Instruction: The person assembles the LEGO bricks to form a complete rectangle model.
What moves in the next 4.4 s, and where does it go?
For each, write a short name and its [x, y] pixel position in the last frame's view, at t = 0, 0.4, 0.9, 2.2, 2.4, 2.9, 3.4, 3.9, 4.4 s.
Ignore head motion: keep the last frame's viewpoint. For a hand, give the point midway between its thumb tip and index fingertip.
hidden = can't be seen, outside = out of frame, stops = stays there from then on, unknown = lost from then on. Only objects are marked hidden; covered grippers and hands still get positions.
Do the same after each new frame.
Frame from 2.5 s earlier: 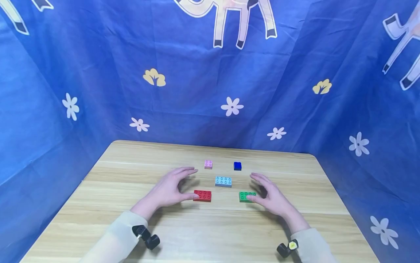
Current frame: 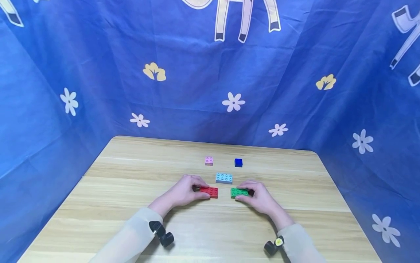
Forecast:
right hand: [225, 195] [222, 194] [219, 194] [218, 193] [220, 190] [220, 178] [216, 179] stops

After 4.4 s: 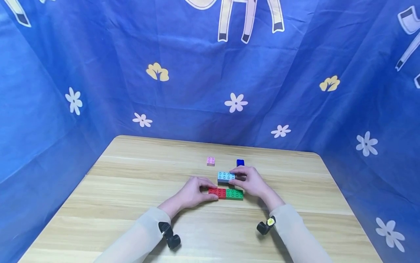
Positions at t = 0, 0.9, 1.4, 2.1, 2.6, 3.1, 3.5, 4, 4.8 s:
light blue LEGO brick: [226, 177] [226, 186] [227, 189] stops
right hand: [218, 178] [218, 187] [218, 191] [218, 193] [218, 193] [219, 192] stops

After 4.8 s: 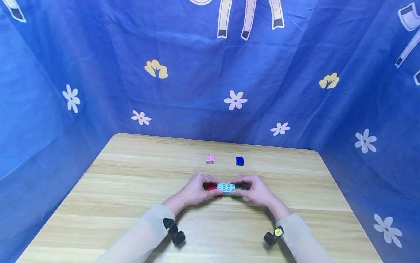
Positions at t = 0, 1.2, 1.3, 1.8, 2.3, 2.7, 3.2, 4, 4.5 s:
small dark blue LEGO brick: [240, 161] [240, 161] [240, 161] [240, 161] [240, 160] [241, 160] [244, 160] [244, 169] [243, 179]
right hand: [221, 189] [235, 166] [234, 164] [231, 162] [229, 161] [230, 161] [232, 161] [232, 171] [230, 180]

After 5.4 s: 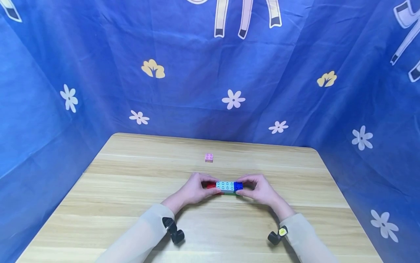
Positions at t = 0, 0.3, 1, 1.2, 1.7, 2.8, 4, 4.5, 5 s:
left hand: [210, 188] [210, 188] [210, 188] [210, 188] [210, 188] [199, 158] [200, 158] [199, 159] [203, 160]

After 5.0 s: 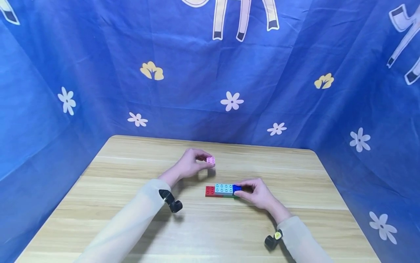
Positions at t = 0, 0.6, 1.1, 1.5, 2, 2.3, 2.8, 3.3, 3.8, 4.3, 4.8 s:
red LEGO brick: [211, 191] [211, 191] [211, 191] [211, 191] [211, 191] [211, 191] [211, 191] [211, 191] [211, 191] [220, 204] [221, 197]
small pink LEGO brick: [211, 161] [209, 172] [209, 182] [210, 187] [211, 189] [211, 190] [211, 189] [211, 188] [211, 189] [211, 188] [211, 183]
left hand: [201, 162] [199, 174] [200, 184] [201, 189] [203, 191] [203, 191] [203, 190] [203, 191] [202, 190] [203, 190] [203, 184]

